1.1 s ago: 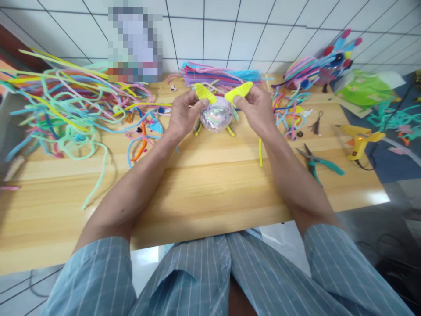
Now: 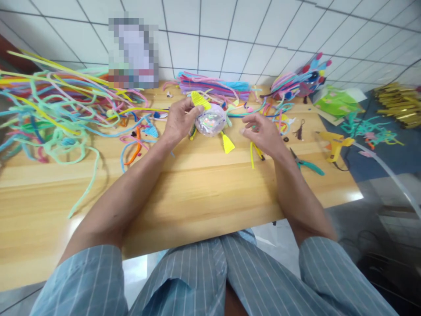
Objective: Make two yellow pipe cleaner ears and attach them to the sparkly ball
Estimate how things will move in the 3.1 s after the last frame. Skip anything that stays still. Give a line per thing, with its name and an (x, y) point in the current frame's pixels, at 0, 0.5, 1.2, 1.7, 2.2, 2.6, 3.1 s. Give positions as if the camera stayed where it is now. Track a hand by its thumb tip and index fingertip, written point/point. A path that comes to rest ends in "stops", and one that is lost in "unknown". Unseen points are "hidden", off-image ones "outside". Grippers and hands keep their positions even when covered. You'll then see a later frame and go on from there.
yellow hot glue gun: (336, 143) (336, 143) (333, 138) (292, 104) (241, 109) (243, 106) (239, 110)
right hand: (240, 131)/(243, 124) (321, 154)/(325, 158) (320, 138)/(327, 142) (277, 121)/(274, 118) (237, 123)/(234, 122) stops

